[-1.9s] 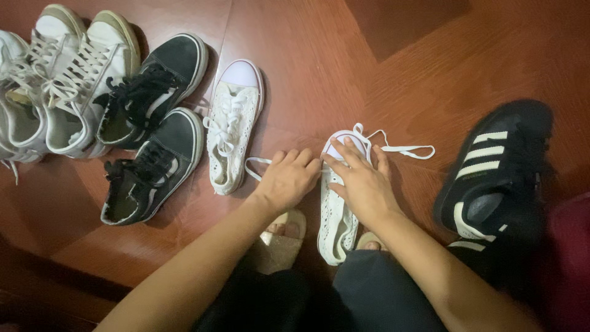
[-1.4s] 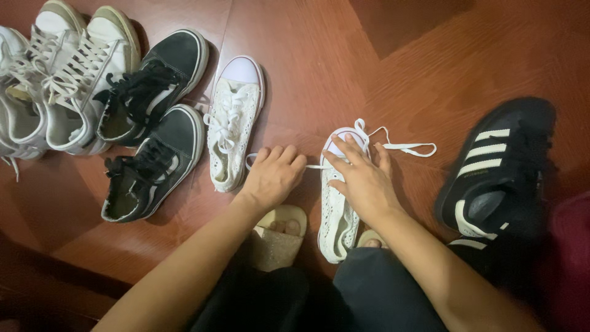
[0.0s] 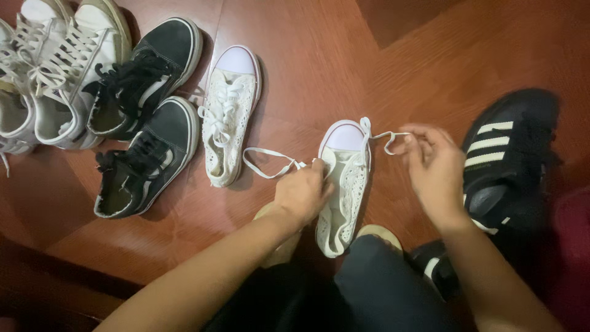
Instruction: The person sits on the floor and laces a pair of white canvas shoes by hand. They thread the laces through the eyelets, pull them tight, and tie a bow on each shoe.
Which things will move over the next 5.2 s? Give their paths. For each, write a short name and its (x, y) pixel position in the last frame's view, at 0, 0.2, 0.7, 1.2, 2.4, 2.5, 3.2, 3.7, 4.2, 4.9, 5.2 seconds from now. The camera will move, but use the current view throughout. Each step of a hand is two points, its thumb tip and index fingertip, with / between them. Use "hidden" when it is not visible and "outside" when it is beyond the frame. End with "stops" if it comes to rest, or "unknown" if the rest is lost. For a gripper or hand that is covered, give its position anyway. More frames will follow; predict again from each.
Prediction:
white shoelace: (365, 148) (364, 151) (339, 161) (329, 164) (333, 166) (333, 167) (335, 171) (335, 167) (337, 163) (324, 164) (327, 169)
left hand: (330, 184)/(318, 173) (332, 181)/(323, 170) (326, 175)/(325, 171) (324, 178)/(321, 173) (330, 181)/(328, 177) (330, 181)/(327, 177) (335, 179)/(329, 176) (332, 177)/(331, 181) (319, 171)/(320, 172) (310, 149)/(315, 151) (317, 159)/(313, 184)
right hand: (406, 134)/(400, 127) (371, 152)/(365, 144) (352, 169)/(352, 166) (346, 161)/(344, 157) (343, 171)/(346, 169) (344, 174)/(346, 169) (342, 175)/(345, 169) (343, 178)/(344, 172) (347, 171)/(347, 165) (330, 184)/(331, 174) (311, 206)/(303, 200)

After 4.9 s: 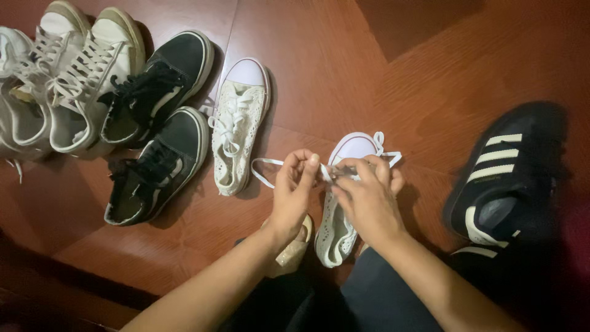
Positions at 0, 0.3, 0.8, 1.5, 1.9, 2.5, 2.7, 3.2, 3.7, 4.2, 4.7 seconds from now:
white canvas shoe: (341, 200) (350, 190) (345, 194) stops
white shoelace: (327, 173) (330, 178) (328, 180) (315, 179) (328, 174) (322, 173) (317, 174) (316, 173) (317, 180) (310, 153) (305, 165)
left hand: (314, 158)/(319, 160) (321, 168)/(317, 193) (303, 179)/(291, 195) (285, 199)/(271, 184) (336, 179)/(318, 170) (312, 180)/(300, 185) (287, 181)/(276, 186) (311, 172)/(295, 170) (325, 165)/(319, 165) (197, 63)/(220, 54) (125, 79)/(152, 60)
right hand: (333, 193)/(334, 183) (314, 215)/(306, 208) (332, 196)/(339, 193) (345, 203)/(356, 190) (346, 203)/(362, 191) (349, 193)/(361, 193) stops

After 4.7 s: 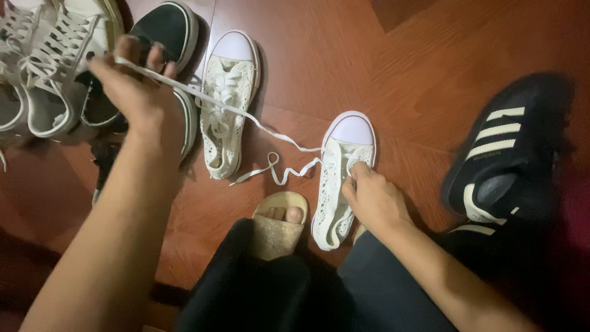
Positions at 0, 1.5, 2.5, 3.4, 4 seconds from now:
white shoelace: (300, 148) (331, 160) (335, 153) (352, 161) (353, 162)
left hand: (101, 56)/(130, 35) (339, 168)/(336, 159) (333, 156)/(333, 152) (345, 171)/(348, 165) (349, 169)/(349, 165)
right hand: (347, 179)/(357, 179) (352, 167)/(352, 161) (346, 189)/(348, 165) (365, 179)/(363, 169) (362, 175)/(360, 167)

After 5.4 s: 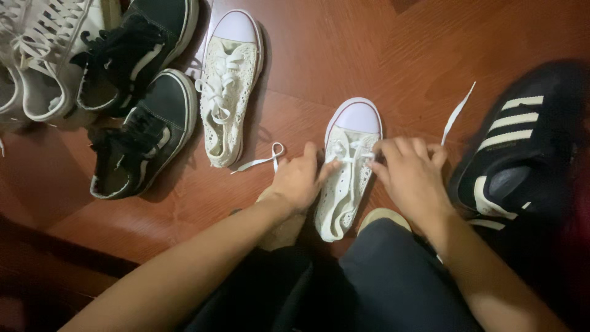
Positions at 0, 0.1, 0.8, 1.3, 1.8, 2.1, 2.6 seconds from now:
white shoelace: (352, 157) (351, 154) (357, 153) (359, 154) (355, 148) (355, 151) (368, 150)
left hand: (339, 163)/(316, 156) (331, 160)/(312, 157) (341, 158)/(320, 158) (342, 154)/(332, 159) (319, 145)/(323, 158) (320, 150)/(316, 169) (319, 116)/(288, 99)
right hand: (368, 163)/(376, 148) (370, 162)/(373, 152) (367, 162)/(375, 148) (364, 158)/(364, 158) (389, 151)/(393, 167) (391, 154)/(391, 173) (516, 107)/(489, 101)

